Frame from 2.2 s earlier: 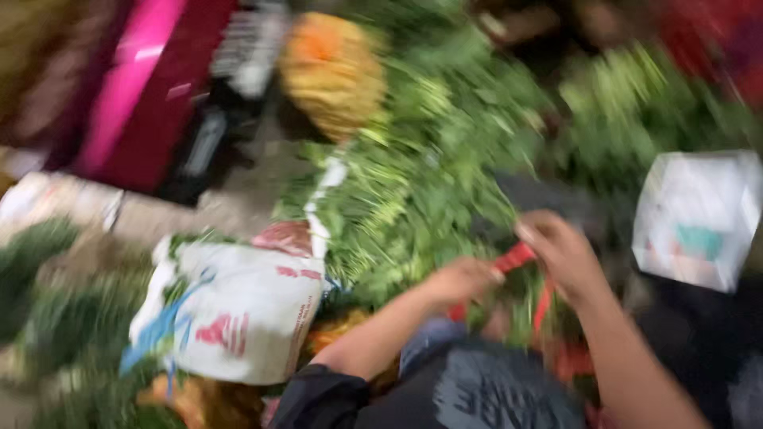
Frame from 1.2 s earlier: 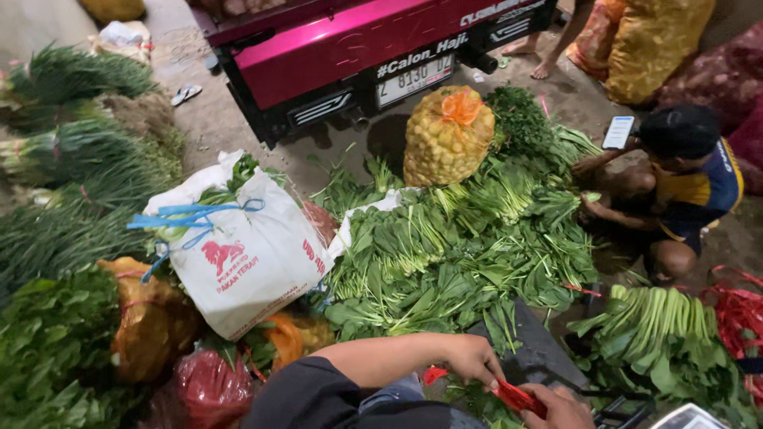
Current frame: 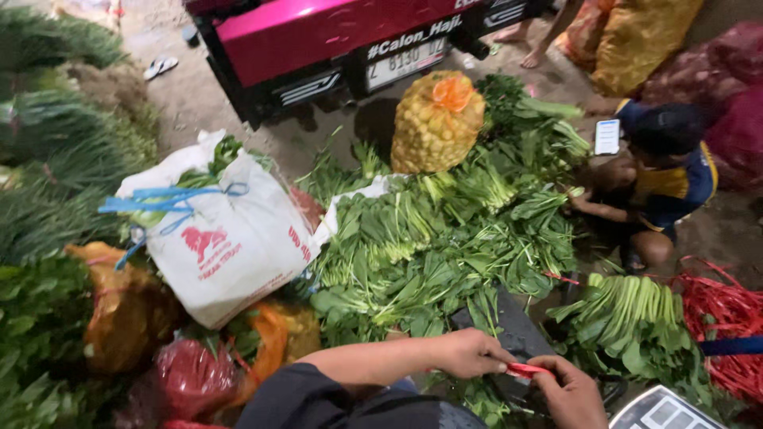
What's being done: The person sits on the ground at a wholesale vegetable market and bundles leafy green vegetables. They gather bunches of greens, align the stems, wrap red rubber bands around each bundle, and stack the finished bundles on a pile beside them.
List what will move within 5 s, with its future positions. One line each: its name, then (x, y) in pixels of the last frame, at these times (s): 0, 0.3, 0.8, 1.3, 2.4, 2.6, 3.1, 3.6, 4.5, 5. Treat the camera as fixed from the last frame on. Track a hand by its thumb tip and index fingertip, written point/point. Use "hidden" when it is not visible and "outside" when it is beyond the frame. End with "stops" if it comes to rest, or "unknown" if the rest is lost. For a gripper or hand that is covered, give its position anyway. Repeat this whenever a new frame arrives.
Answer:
red plastic tie string: (527, 371) (525, 368) (520, 364) (519, 364) (533, 375) (543, 368) (543, 369) (552, 374) (548, 363) (546, 355)
left hand: (500, 371)/(515, 367) (493, 364)/(512, 361) (494, 355)/(516, 353) (481, 354)/(514, 350) (496, 355)/(515, 355) (501, 357)/(519, 354) (516, 365)/(543, 357) (514, 361)/(552, 362) (508, 359)/(532, 345) (521, 354)/(522, 353)
right hand: (536, 372)/(530, 365) (539, 372)/(534, 354) (543, 382)/(537, 360) (539, 384)/(531, 361) (556, 408)/(542, 377) (565, 392)/(560, 367) (556, 388)/(552, 364) (574, 387)/(562, 381) (565, 384)/(570, 364) (576, 375)/(578, 355)

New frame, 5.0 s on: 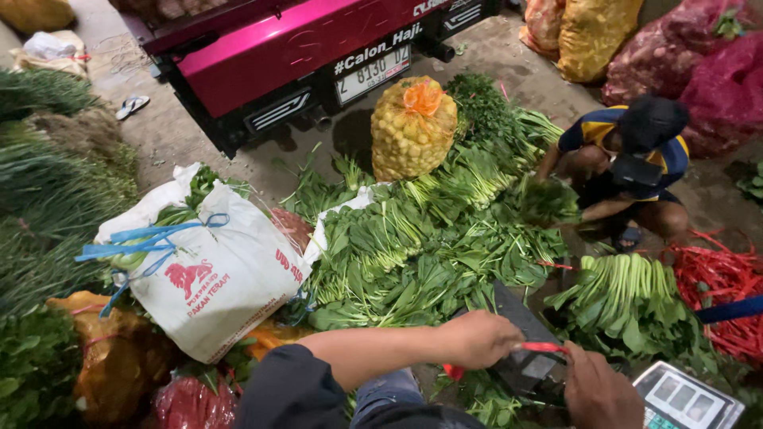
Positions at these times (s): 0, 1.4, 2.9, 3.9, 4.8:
red plastic tie string: (539, 347) (516, 356) (506, 387) (486, 413) outside
left hand: (513, 348)/(515, 348) (517, 365)/(511, 363) (504, 390)/(501, 394) (470, 415)/(480, 415) outside
right hand: (571, 363)/(570, 342) (523, 373)/(528, 351) (518, 396)/(516, 382) (501, 415)/(509, 415) outside

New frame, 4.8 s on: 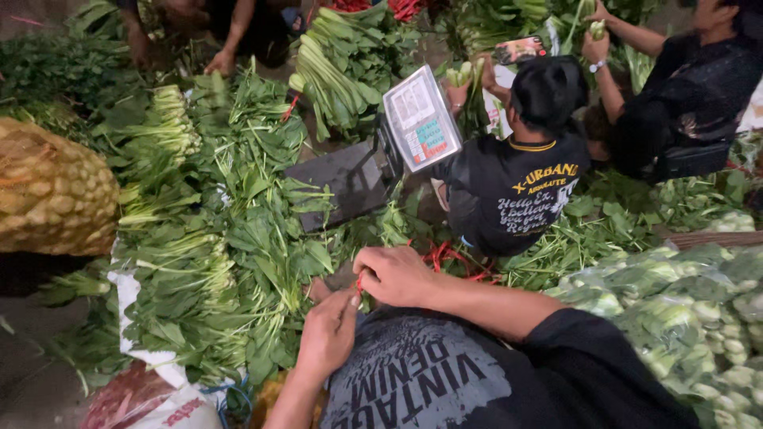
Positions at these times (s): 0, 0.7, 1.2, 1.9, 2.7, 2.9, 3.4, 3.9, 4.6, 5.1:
red plastic tie string: (359, 285) (353, 271) (349, 270) (353, 275) (347, 262) (350, 258) (323, 230) (203, 265) (261, 178) (315, 196)
left hand: (354, 301)/(357, 292) (350, 282)/(351, 287) (339, 290)/(345, 290) (347, 288)/(348, 292) (341, 281)/(344, 279) (345, 278)/(346, 275) (312, 248)/(321, 249) (34, 228)/(49, 228) (74, 222)/(71, 217) (235, 212)/(237, 213)
right hand: (362, 275)/(361, 270) (355, 259)/(356, 254) (356, 258)/(347, 252) (359, 261)/(351, 257) (355, 240)/(348, 229) (353, 233)/(347, 224) (334, 211)/(324, 197) (302, 285)/(298, 289) (359, 171)/(355, 162) (363, 150)/(366, 149)

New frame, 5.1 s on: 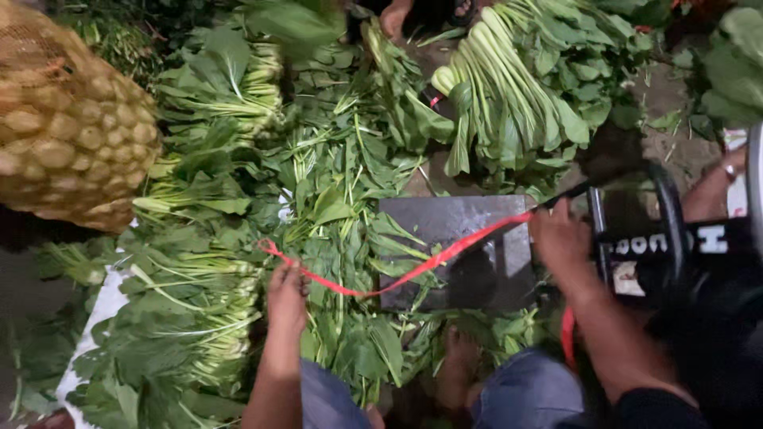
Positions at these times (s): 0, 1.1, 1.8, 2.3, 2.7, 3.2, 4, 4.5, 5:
red plastic tie string: (429, 263) (442, 313) (475, 299) (441, 242) (447, 275) (452, 285) (462, 281) (426, 273) (426, 273)
left hand: (297, 248)/(300, 248) (304, 262)/(314, 261) (338, 266)/(344, 265) (350, 235)/(357, 234) (351, 259)/(351, 257) (353, 274)/(352, 273) (363, 273)/(369, 273) (295, 336)/(292, 325) (343, 405)/(326, 384)
right hand: (533, 212)/(538, 212) (534, 281)/(540, 282) (545, 330)/(561, 322) (394, 302)/(395, 260) (427, 327)/(426, 318) (557, 305)/(565, 294) (563, 295)/(590, 295) (509, 347)/(521, 347) (395, 359)/(398, 348)

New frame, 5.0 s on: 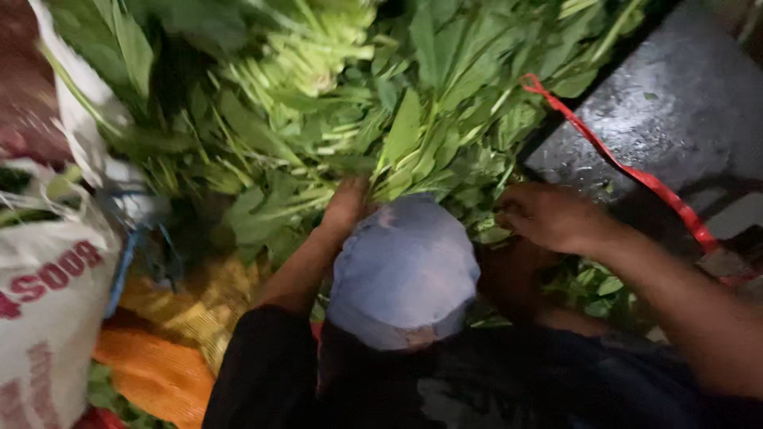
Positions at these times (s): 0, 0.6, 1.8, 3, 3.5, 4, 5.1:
bunch of leafy greens: (403, 137) (342, 119) (237, 219) (217, 117) (201, 113) (201, 114) (269, 104)
left hand: (382, 199)/(374, 168) (315, 162)/(341, 162) (268, 233)/(296, 200) (287, 139)/(290, 113) (277, 133)/(277, 101) (269, 124)/(267, 88) (306, 125)/(330, 108)
right hand: (502, 220)/(506, 206) (495, 179)/(496, 162) (286, 253)/(294, 248) outside unknown

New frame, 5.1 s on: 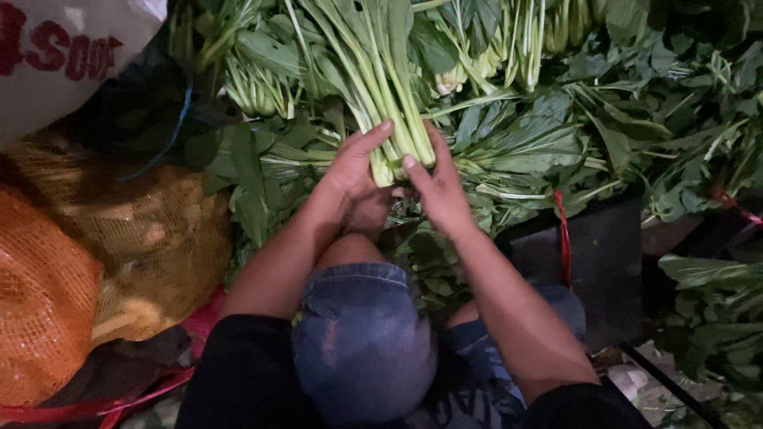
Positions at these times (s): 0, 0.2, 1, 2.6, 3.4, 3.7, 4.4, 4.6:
bunch of leafy greens: (372, 77) (370, 75) (330, 61) (345, 61) (369, 83) (370, 85) (366, 82) (376, 86)
left hand: (389, 117)/(409, 118) (380, 112)/(411, 101) (353, 105)/(381, 111) (359, 106)/(390, 90) (367, 112)/(397, 113) (373, 115)/(401, 112) (381, 121)/(400, 114) (387, 118)/(406, 114)
right hand: (407, 153)/(419, 120) (401, 163)/(409, 131) (513, 66)/(537, 36) unknown

